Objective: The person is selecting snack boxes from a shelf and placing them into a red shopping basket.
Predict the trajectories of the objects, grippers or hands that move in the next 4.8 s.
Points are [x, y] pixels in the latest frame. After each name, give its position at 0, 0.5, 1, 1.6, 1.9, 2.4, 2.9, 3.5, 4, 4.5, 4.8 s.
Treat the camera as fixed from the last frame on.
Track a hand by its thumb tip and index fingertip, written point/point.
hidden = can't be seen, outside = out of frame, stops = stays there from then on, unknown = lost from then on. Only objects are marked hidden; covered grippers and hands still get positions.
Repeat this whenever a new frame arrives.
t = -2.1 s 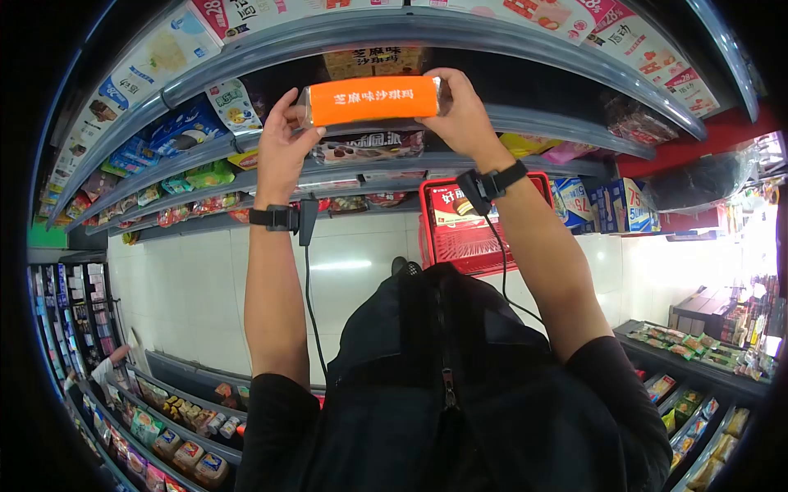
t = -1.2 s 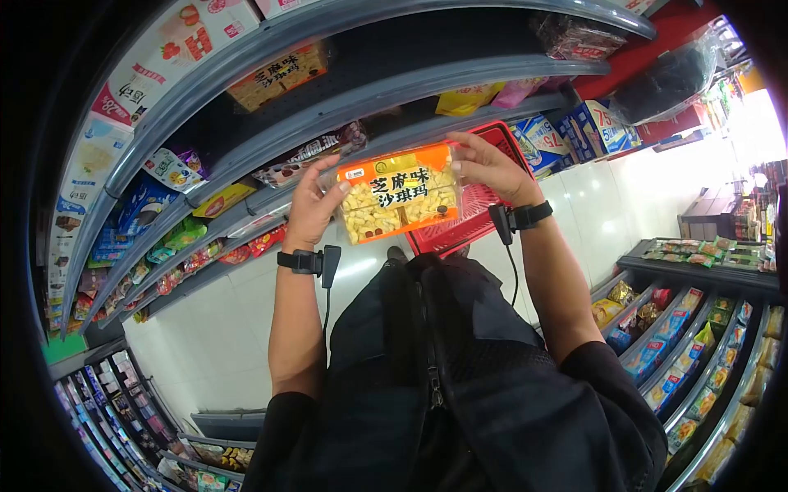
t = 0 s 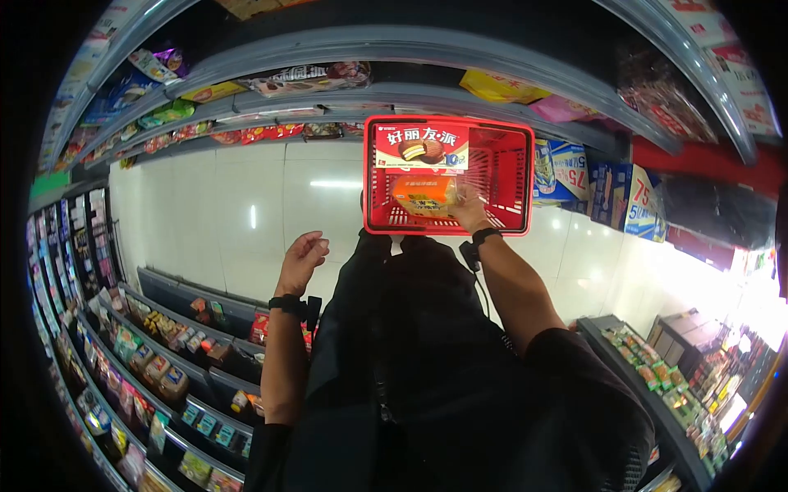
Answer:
orange sesame sachima pack: [256, 5] [256, 5] [256, 5] [256, 5] [256, 5] [256, 5] [256, 5] outside [261, 28] [284, 104] [401, 183]
left hand: [322, 238]/[320, 231] [312, 263]/[309, 255] [315, 258]/[312, 251] [322, 254]/[318, 249] [315, 254]/[312, 248] [313, 200]/[315, 192] [221, 102]/[231, 87] [207, 3]/outside [223, 55]/[224, 27] [236, 129]/[227, 65] [358, 182]/[372, 137]
right hand: [445, 204]/[454, 185] [429, 192]/[442, 177] [425, 202]/[437, 191] [435, 205]/[434, 184] [445, 195]/[449, 184] [453, 196]/[453, 198] [314, 1]/outside outside [286, 40]/[314, 0] [340, 163]/[344, 83] [436, 216]/[449, 173]

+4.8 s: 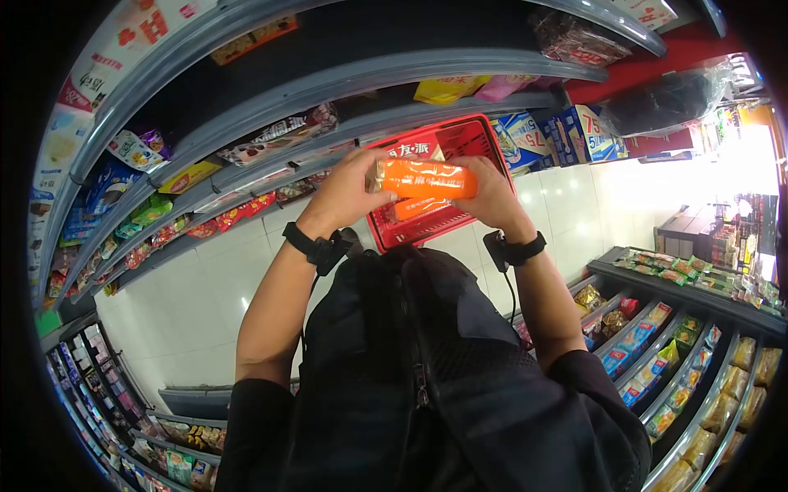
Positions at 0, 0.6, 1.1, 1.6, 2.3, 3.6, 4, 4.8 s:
orange sesame sachima pack: [422, 180] [448, 210] [455, 216] [448, 217] [419, 217] stops
left hand: [388, 190]/[387, 150] [402, 216]/[397, 208] [408, 207]/[409, 198] [401, 202]/[403, 195] [401, 204]/[403, 184] [345, 219]/[340, 212] [307, 241]/[305, 230] [276, 247]/[277, 237]
right hand: [458, 196]/[455, 158] [481, 204]/[472, 183] [488, 208]/[474, 189] [480, 210]/[468, 193] [445, 211]/[436, 206] [436, 141]/[430, 128] [291, 24]/outside [256, 39]/[243, 11]

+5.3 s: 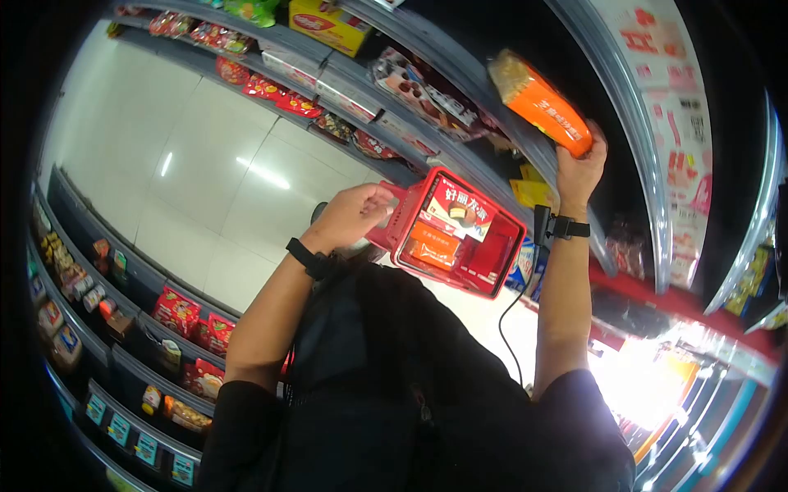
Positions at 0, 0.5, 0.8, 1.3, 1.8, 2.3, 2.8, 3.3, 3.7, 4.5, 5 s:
orange sesame sachima pack: [542, 105] [537, 257] [480, 262] [438, 249] [424, 240] [434, 241] [439, 245] stops
left hand: [388, 208]/[390, 198] [461, 228]/[461, 219] [466, 244]/[462, 234] [442, 260]/[437, 249] [478, 264]/[471, 253] [498, 265]/[492, 256] [506, 264]/[502, 257] [517, 266]/[514, 259] [546, 301]/[542, 294] [555, 311]/[552, 304] [558, 315]/[556, 308]
right hand: [566, 137]/[589, 119] [556, 285]/[578, 266] [502, 285]/[517, 266] [463, 259]/[471, 240] [452, 250]/[457, 234] [465, 266]/[465, 258] [487, 284]/[485, 279] [606, 296]/[610, 293] [637, 275]/[644, 276] [640, 293]/[648, 277] [627, 290]/[641, 281]

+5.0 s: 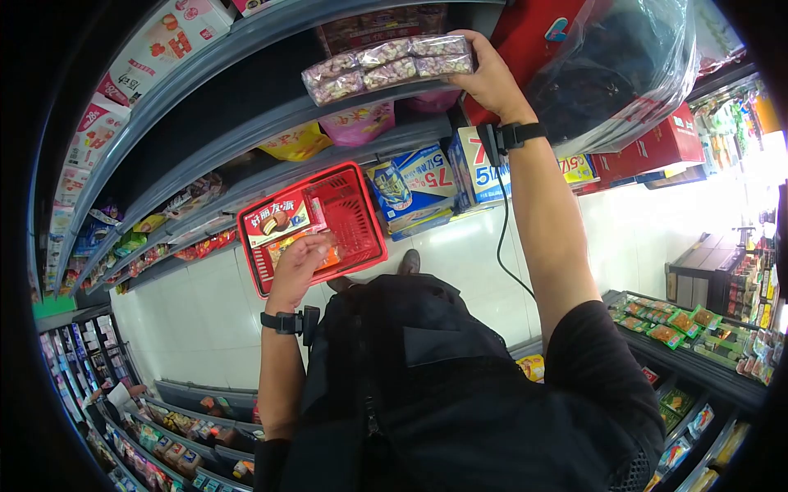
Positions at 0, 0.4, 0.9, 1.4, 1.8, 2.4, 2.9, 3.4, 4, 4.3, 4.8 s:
clear purple pastry pack with red label: [388, 68] [394, 84] [349, 197] [320, 209] [324, 215] [336, 220] [334, 210] [341, 209] [344, 217] [353, 222] [353, 222]
left hand: [321, 245]/[325, 236] [320, 244]/[322, 230] [320, 241]/[305, 202] [278, 232]/[271, 200] [269, 217]/[272, 198] [239, 268]/[245, 261] [238, 296]/[243, 291] [244, 300]/[249, 295] [251, 298]/[255, 293] [249, 282]/[254, 276] [254, 233]/[262, 225]
right hand: [444, 73]/[447, 32] [467, 90]/[474, 45] [414, 188]/[413, 164] [358, 191]/[358, 173] [319, 211]/[332, 185] [326, 220]/[354, 197] [324, 218]/[343, 204] [333, 217]/[354, 203] [347, 220]/[360, 209] [345, 205]/[365, 185] [406, 28]/[432, 11]

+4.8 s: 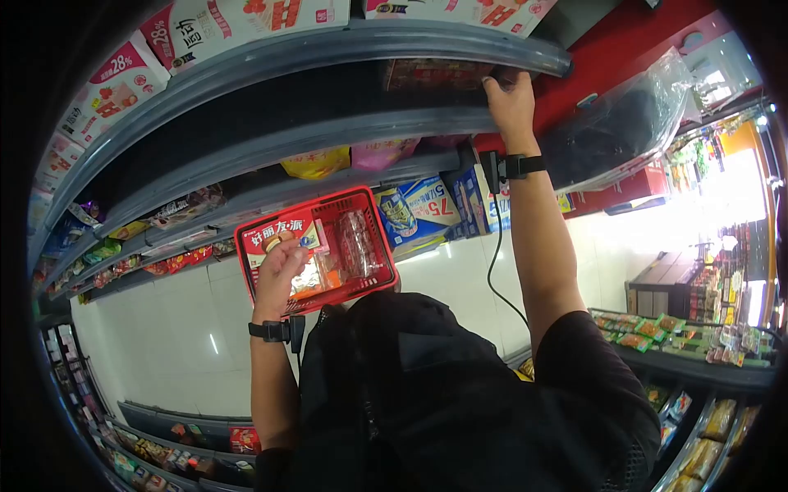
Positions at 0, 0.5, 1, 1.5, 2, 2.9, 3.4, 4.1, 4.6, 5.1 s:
clear purple pastry pack with red label: [437, 75] [435, 74] [443, 75] [455, 112] [407, 190] [344, 278] [359, 239] [343, 248] stops
left hand: [297, 251]/[300, 242] [318, 142]/[321, 132] [369, 119]/[367, 112] [412, 145]/[378, 110] [376, 230]/[356, 186] [324, 275]/[317, 253] [301, 263]/[293, 241] [252, 330]/[243, 313] [246, 334]/[237, 316] [219, 293]/[222, 283]
right hand: [487, 75]/[505, 65] [480, 40]/[486, 29] [484, 73]/[488, 50] [506, 117]/[513, 89] [465, 205]/[465, 169] [369, 295]/[375, 262] [367, 264]/[384, 252] [341, 260]/[352, 257] [341, 255]/[341, 255] [382, 261]/[399, 251]

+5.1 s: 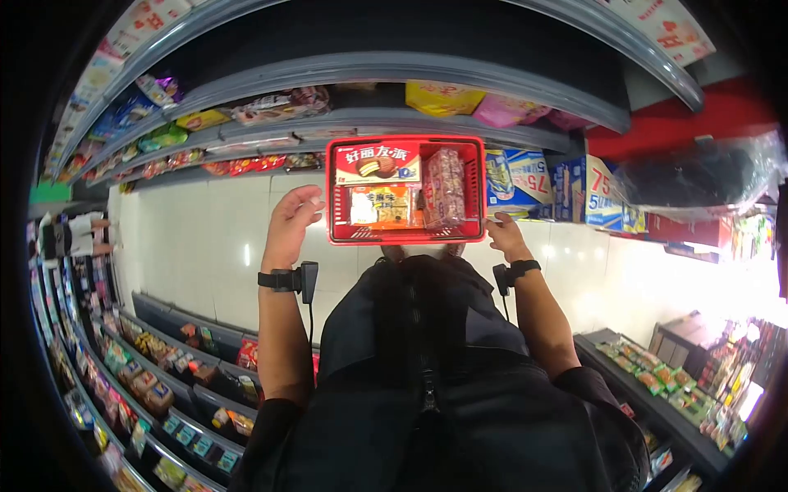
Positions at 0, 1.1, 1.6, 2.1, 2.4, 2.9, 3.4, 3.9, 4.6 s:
left hand: [315, 196]/[319, 187] [281, 217]/[285, 210] [272, 235]/[277, 227] [279, 250]/[282, 240] [297, 266]/[299, 258] [272, 219]/[277, 212] [231, 186]/[236, 182] [246, 177]/[252, 175] [297, 165]/[305, 151]
right hand: [481, 218]/[496, 213] [448, 203]/[466, 197] [455, 214]/[474, 207] [467, 237]/[470, 238] [470, 227]/[473, 228] [437, 182]/[440, 187] [399, 161]/[412, 165] [391, 174]/[407, 176] [427, 187]/[443, 177]

